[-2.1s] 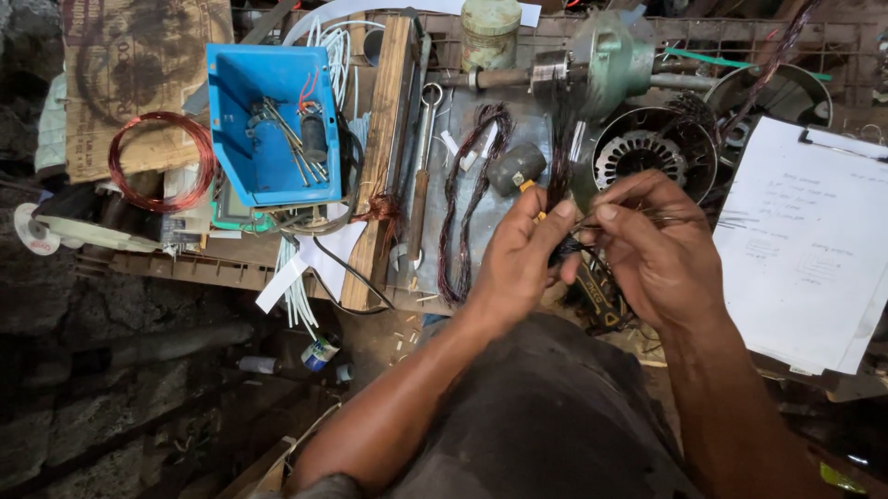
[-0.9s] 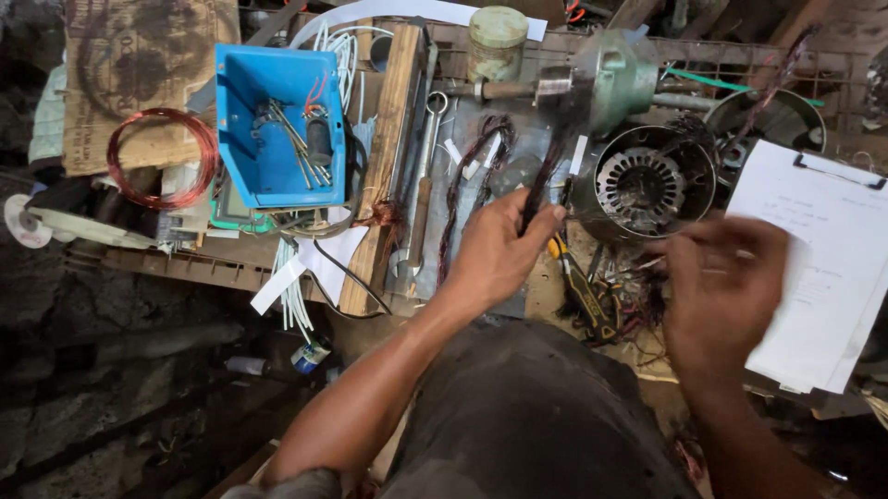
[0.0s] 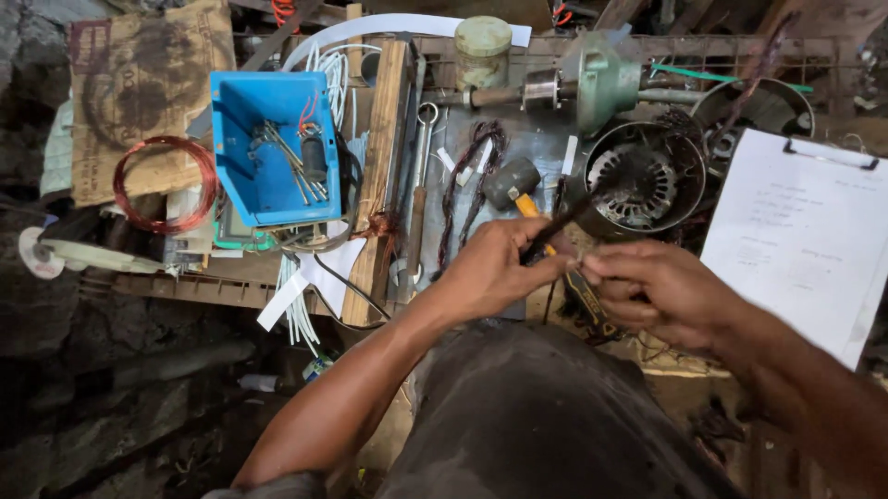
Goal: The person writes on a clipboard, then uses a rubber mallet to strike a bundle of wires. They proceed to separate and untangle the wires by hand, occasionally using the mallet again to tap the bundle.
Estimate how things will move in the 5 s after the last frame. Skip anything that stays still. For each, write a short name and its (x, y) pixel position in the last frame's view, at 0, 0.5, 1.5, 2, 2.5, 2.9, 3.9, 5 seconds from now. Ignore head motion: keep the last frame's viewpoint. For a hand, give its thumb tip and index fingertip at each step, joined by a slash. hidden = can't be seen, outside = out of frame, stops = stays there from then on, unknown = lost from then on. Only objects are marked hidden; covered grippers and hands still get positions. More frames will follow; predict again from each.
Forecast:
bundle of dark copper wire strands: (544, 236) (537, 232) (515, 213) (521, 218) (509, 217) (504, 214) (505, 220) (503, 212)
left hand: (562, 264)/(562, 266) (560, 262)/(560, 265) (541, 250)/(532, 253) (544, 247)/(541, 254) (539, 246)/(534, 252) (536, 245)/(528, 250) (536, 253)/(527, 258) (527, 241)/(522, 245)
right hand: (591, 261)/(577, 283) (588, 278)/(591, 278) (594, 267)/(598, 269) (604, 266)/(615, 279) (613, 268)/(605, 262) (615, 254)/(616, 285) (607, 266)/(602, 285) (624, 247)/(622, 262)

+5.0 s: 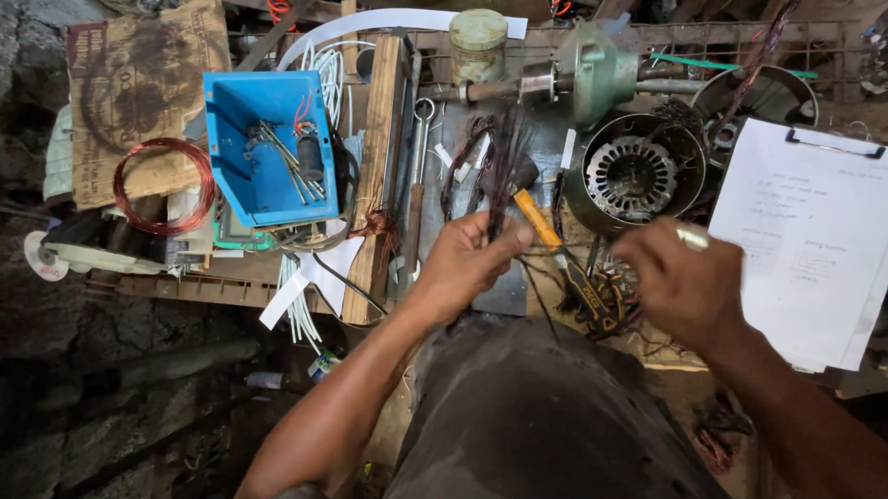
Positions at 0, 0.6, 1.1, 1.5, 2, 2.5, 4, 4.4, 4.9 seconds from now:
bundle of dark copper wire strands: (498, 208) (539, 212) (543, 200) (543, 200) (541, 200) (539, 204) (539, 200) stops
left hand: (523, 237)/(518, 241) (547, 244)/(558, 256) (547, 228)/(556, 230) (548, 229)/(553, 227) (549, 227)/(554, 226) (540, 226)/(549, 224) stops
right hand: (623, 242)/(621, 257) (581, 204)/(581, 180) (566, 207)/(568, 203) (566, 205)/(571, 203) (567, 208)/(571, 204) (569, 209)/(571, 204) (567, 201)/(575, 200) (567, 203)/(574, 202) (569, 203)/(570, 191)

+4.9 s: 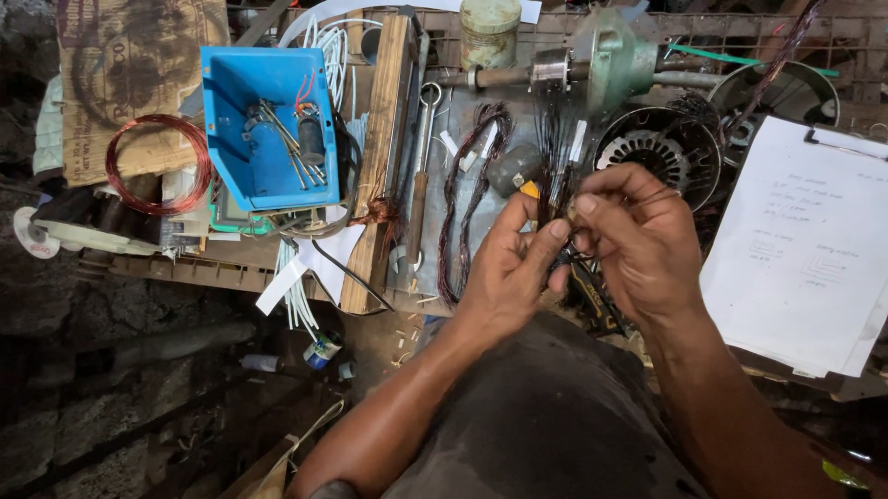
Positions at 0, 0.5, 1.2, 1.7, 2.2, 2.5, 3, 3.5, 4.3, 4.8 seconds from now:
left hand: (561, 221)/(564, 224) (560, 220)/(566, 226) (555, 222)/(558, 223) (555, 222)/(561, 227) (551, 219)/(555, 224) (560, 224)/(566, 227) (559, 223)/(565, 217) (557, 217)/(565, 212) (547, 213)/(548, 215) (560, 226)/(565, 238)
right hand: (587, 201)/(589, 188) (589, 200)/(597, 196) (588, 207)/(590, 196) (583, 206)/(591, 200) (588, 203)/(596, 199) (585, 203)/(591, 194) (586, 203)/(593, 196) (584, 205)/(592, 196) (603, 212)/(611, 206) (616, 215)/(622, 202)

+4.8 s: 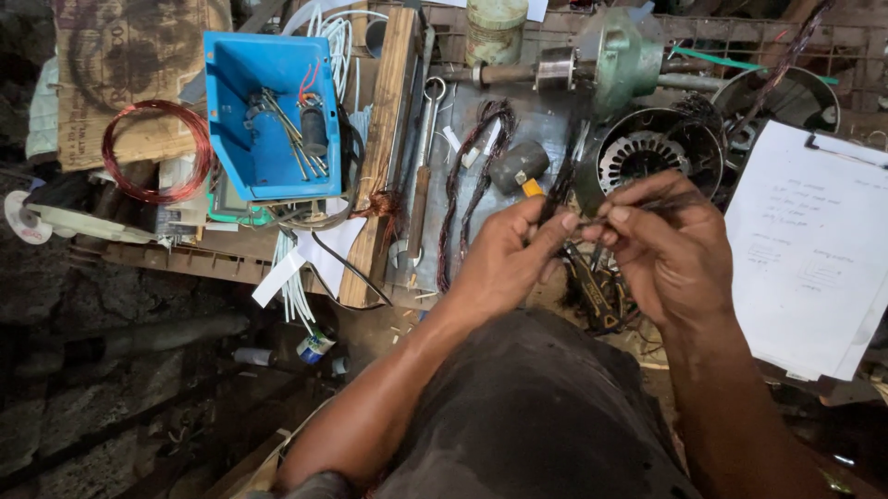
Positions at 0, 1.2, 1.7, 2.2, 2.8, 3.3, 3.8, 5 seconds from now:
bundle of dark copper wire strands: (554, 198) (559, 233) (549, 223) (545, 232) (530, 225) (515, 221) (524, 222) (503, 220)
left hand: (567, 224)/(571, 235) (580, 260)/(574, 265) (573, 264)/(569, 263) (569, 260)/(566, 262) (557, 254)/(554, 253) (549, 257)/(541, 258) (554, 250)/(547, 258) (535, 252)/(528, 261)
right hand: (623, 213)/(631, 200) (604, 269)/(605, 277) (598, 274)/(603, 264) (600, 273)/(593, 288) (598, 265)/(597, 272) (597, 272)/(600, 262) (608, 271)/(604, 278) (600, 275)/(611, 263)

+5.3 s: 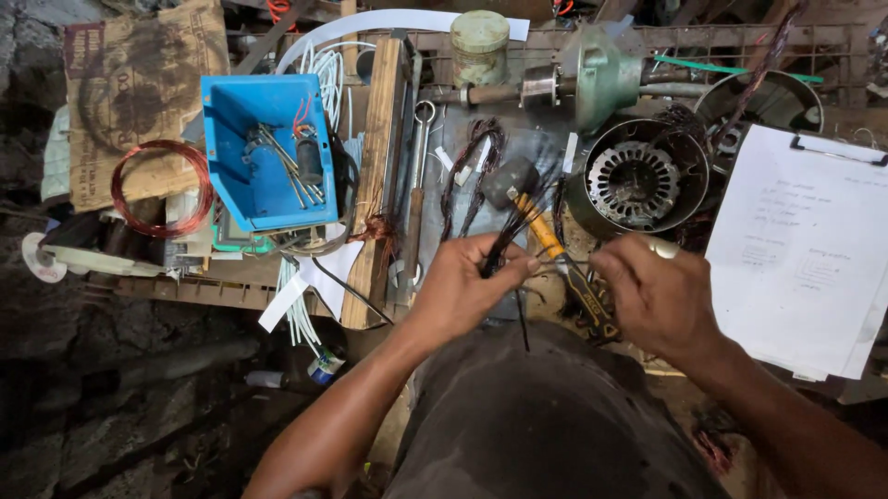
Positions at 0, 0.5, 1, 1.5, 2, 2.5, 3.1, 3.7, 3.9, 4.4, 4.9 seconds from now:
bundle of dark copper wire strands: (504, 240) (543, 218) (540, 211) (543, 212) (541, 212) (537, 209) (535, 207) (534, 206) (537, 210) (531, 208) (526, 208)
left hand: (528, 264)/(526, 270) (555, 246)/(565, 242) (543, 228)/(558, 237) (547, 235)/(558, 241) (542, 232)/(557, 239) (538, 231)/(551, 239) (540, 228)/(553, 238) (534, 226)/(551, 236) (537, 232)/(550, 243) (534, 228)/(548, 239) (530, 224)/(553, 228)
right hand: (594, 258)/(599, 267) (560, 200)/(566, 193) (553, 197)/(553, 190) (570, 206)/(574, 204) (567, 207)/(569, 212) (569, 211)/(577, 209) (560, 213)/(575, 204) (567, 204)/(575, 198) (568, 199)/(570, 194) (578, 200)/(581, 196) (561, 200)/(565, 200)

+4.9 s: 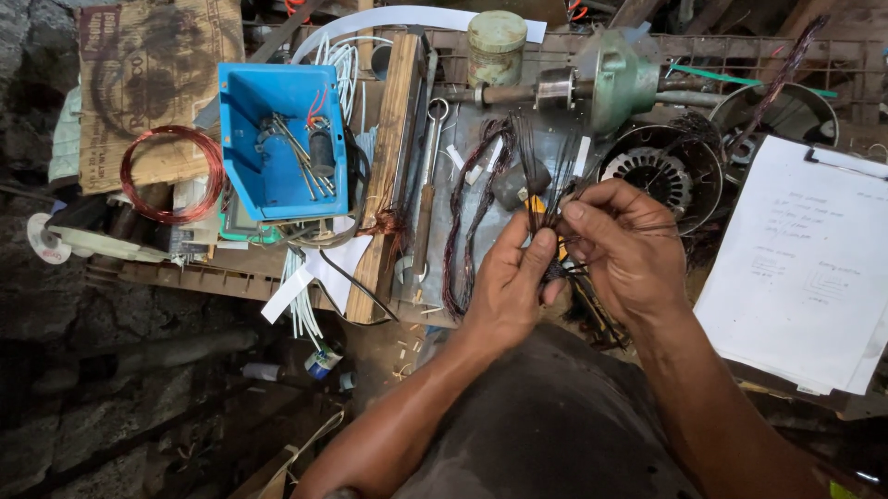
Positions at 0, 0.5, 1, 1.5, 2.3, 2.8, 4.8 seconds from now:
bundle of dark copper wire strands: (542, 211) (544, 210) (542, 210) (541, 212) (541, 214) (544, 213) (539, 242)
left hand: (547, 227)/(570, 233) (547, 226)/(571, 228) (543, 227)/(562, 227) (543, 228)/(564, 230) (544, 227)/(561, 229) (544, 232)/(563, 232) (571, 256)/(563, 258)
right hand: (577, 205)/(581, 205) (577, 206)/(582, 204) (581, 204)/(587, 207) (580, 204)/(586, 203) (581, 208)/(580, 197) (589, 197)/(593, 194) (593, 274)/(598, 279)

